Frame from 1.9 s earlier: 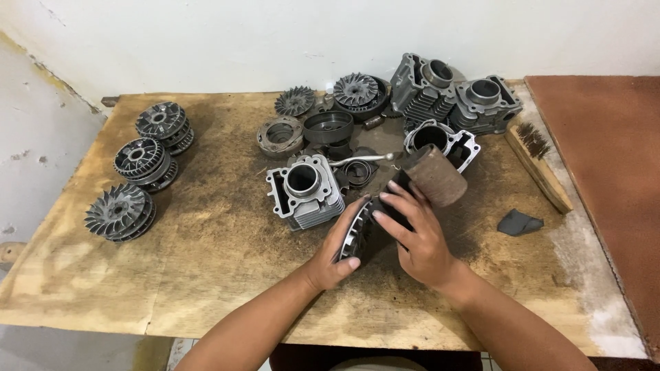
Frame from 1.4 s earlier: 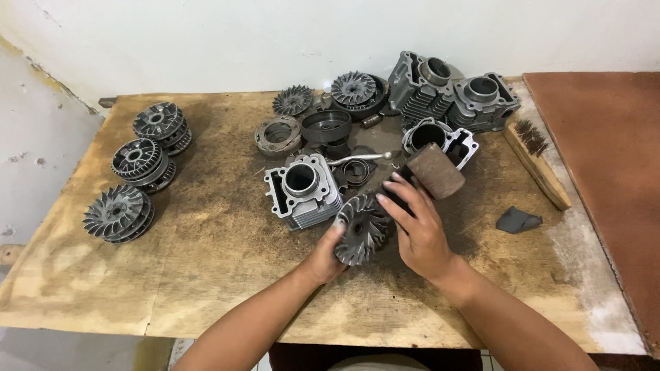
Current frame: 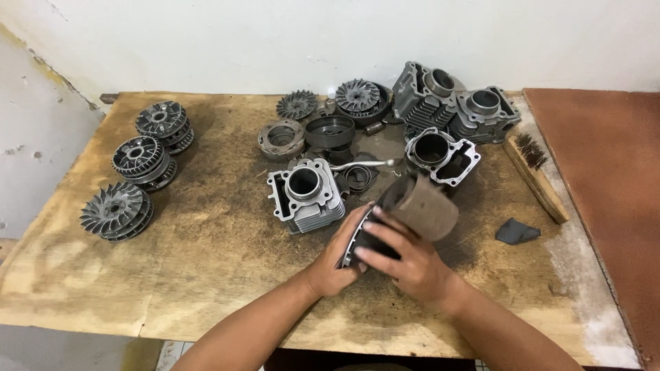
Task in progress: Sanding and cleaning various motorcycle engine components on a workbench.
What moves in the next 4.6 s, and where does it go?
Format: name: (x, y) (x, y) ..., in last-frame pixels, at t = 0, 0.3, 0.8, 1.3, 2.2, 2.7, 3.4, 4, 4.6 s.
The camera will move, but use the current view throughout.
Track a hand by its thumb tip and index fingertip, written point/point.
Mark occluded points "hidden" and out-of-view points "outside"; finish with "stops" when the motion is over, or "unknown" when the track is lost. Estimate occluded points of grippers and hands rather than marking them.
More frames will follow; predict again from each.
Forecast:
finned metal pulley disc: (354, 241) (360, 242) (353, 230) (351, 227) (337, 212) (337, 213) (352, 218) (358, 253) (358, 246)
roll of sandpaper: (416, 211) (421, 183) (444, 173) (424, 181) (413, 200) (400, 211) (398, 213) (413, 196) (421, 195)
left hand: (374, 272)/(378, 212) (376, 275)/(379, 210) (333, 226)/(355, 213) (327, 209)/(355, 203) (294, 189)/(335, 179) (291, 191)/(333, 180) (339, 212)/(355, 188) (347, 221)/(381, 199) (342, 222)/(368, 209)
right hand: (376, 256)/(355, 251) (394, 226)/(373, 215) (405, 213)/(387, 197) (397, 222)/(375, 214) (374, 251)/(352, 248) (382, 263)/(343, 265) (378, 277)/(343, 269) (377, 245)/(356, 239) (382, 232)/(357, 229)

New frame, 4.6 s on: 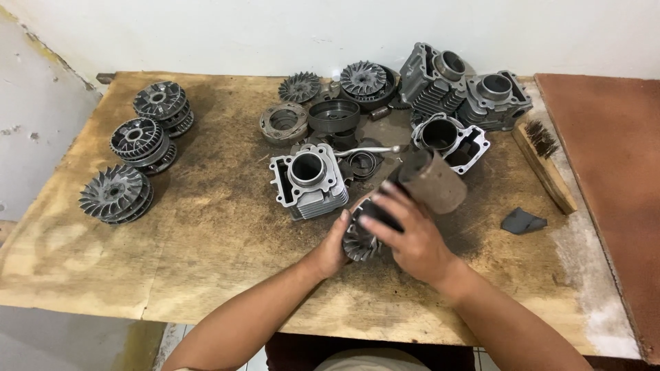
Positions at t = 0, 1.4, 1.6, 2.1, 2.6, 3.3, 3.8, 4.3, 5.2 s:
finned metal pulley disc: (359, 236) (359, 218) (352, 218) (359, 215) (356, 214) (353, 209) stops
roll of sandpaper: (425, 185) (429, 175) (411, 182) (449, 161) (434, 162) (447, 158) (453, 156) (443, 160) (408, 171)
left hand: (343, 212)/(370, 199) (332, 192)/(366, 189) (333, 196)/(364, 188) (328, 188)/(364, 188) (332, 192)/(362, 188) (323, 190)/(357, 183) (315, 187)/(350, 180) (315, 191)/(347, 184) (323, 197)/(350, 187)
right hand: (384, 222)/(358, 219) (399, 210)/(373, 203) (391, 219)/(363, 213) (414, 199)/(385, 185) (403, 207)/(376, 191) (409, 199)/(392, 189) (412, 194)/(394, 183) (410, 201)/(388, 188) (387, 217)/(366, 208)

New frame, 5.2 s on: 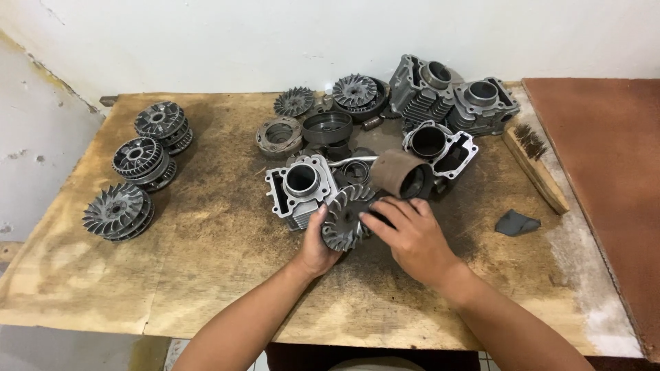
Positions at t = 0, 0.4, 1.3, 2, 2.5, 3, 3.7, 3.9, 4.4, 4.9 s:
finned metal pulley disc: (348, 217) (341, 211) (349, 218) (337, 210) (341, 214) (351, 222) (342, 218) (330, 210) (348, 225) (336, 217)
roll of sandpaper: (400, 178) (427, 170) (412, 182) (415, 186) (414, 185) (413, 199) (412, 200) (425, 198) (409, 204) (406, 208)
left hand: (319, 207)/(346, 196) (305, 202)/(335, 188) (323, 213)/(347, 199) (301, 203)/(330, 188) (307, 203)/(335, 191) (328, 213)/(352, 192) (314, 200)/(345, 187) (293, 202)/(320, 184) (329, 221)/(357, 185) (302, 214)/(327, 194)
right hand: (381, 224)/(361, 216) (401, 211)/(380, 199) (391, 221)/(371, 211) (395, 221)/(379, 210) (394, 222)/(375, 211) (385, 225)/(372, 219) (385, 225)/(373, 219) (391, 225)/(382, 218) (382, 228)/(373, 221) (380, 235)/(369, 226)

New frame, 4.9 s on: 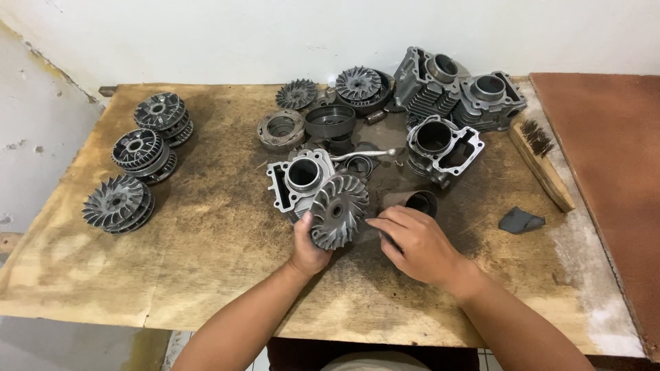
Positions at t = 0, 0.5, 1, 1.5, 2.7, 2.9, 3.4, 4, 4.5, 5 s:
finned metal pulley disc: (338, 211) (340, 213) (317, 201) (333, 208) (354, 224) (354, 224) (359, 221) (353, 212) (369, 222) (369, 219)
roll of sandpaper: (409, 203) (402, 203) (401, 204) (401, 208) (419, 182) (414, 186) (433, 185) (442, 177) (456, 174) (461, 166)
left hand: (304, 207)/(329, 188) (306, 208)/(333, 186) (275, 210)/(297, 178) (295, 205)/(321, 184) (326, 206)/(363, 197) (322, 204)/(363, 197) (338, 214)/(362, 195) (307, 188)/(359, 186) (386, 266)/(372, 188) (387, 258)/(369, 190)
right hand: (382, 230)/(372, 221) (381, 232)/(371, 222) (382, 231)/(372, 221) (388, 227)/(379, 218) (376, 232)/(357, 224) (372, 239)/(357, 231) (385, 225)/(366, 217) (397, 221)/(380, 214) (409, 233)/(389, 226) (408, 215)/(390, 206)

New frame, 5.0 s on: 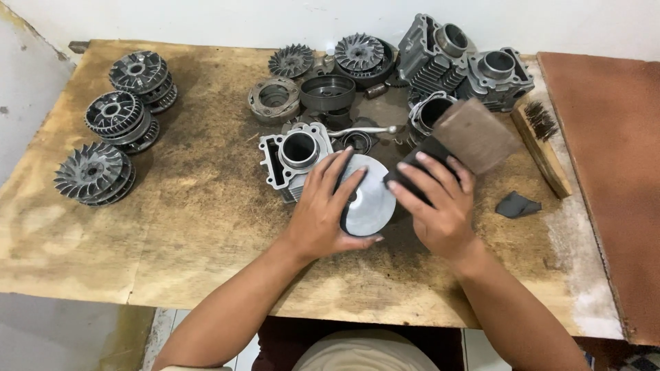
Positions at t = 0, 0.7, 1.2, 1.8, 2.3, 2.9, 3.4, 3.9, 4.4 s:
finned metal pulley disc: (366, 196) (368, 231) (363, 197) (343, 205) (342, 203) (338, 192) stops
roll of sandpaper: (466, 143) (464, 150) (460, 161) (405, 169) (399, 180) (411, 171) (420, 158) (428, 171) (444, 168)
left hand: (382, 236)/(368, 166) (358, 197)/(372, 204) (334, 178)/(357, 177) (319, 179)/(366, 181) (330, 181)/(376, 186) (298, 174)/(349, 173) (296, 171)/(344, 174) (286, 167)/(335, 170) (287, 165)/(333, 168)
right hand: (408, 193)/(389, 183) (421, 192)/(405, 185) (410, 208)/(389, 204) (361, 234)/(346, 211) (354, 239)/(339, 224) (361, 233)/(344, 218) (373, 219)/(358, 201) (377, 216)/(361, 210) (395, 204)/(374, 197)

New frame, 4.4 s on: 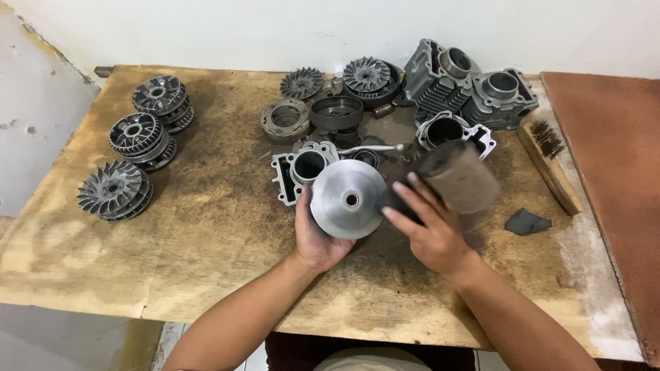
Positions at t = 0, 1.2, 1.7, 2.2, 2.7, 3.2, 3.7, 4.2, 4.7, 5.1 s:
finned metal pulley disc: (350, 199) (362, 209) (366, 220) (362, 228) (365, 217) (361, 212) (360, 206) (358, 203) (357, 200) (358, 197)
roll of sandpaper: (451, 180) (514, 148) (456, 171) (434, 192) (471, 177) (461, 175) (448, 187) (436, 192) (433, 191) (426, 197)
left hand: (300, 178)/(344, 181) (321, 198)/(357, 185) (349, 225)/(376, 196) (357, 228)/(383, 206) (316, 191)/(361, 191) (317, 186)/(357, 184) (317, 181)/(355, 178) (317, 180)/(355, 178) (312, 180)/(355, 179) (316, 186)/(357, 178)
right hand: (404, 216)/(384, 209) (444, 193)/(435, 174) (399, 226)/(381, 215) (386, 242)/(360, 233) (414, 214)/(392, 210) (417, 218)/(386, 214) (410, 226)/(384, 226) (400, 235)/(376, 234) (396, 241)/(371, 234) (384, 255)/(361, 240)

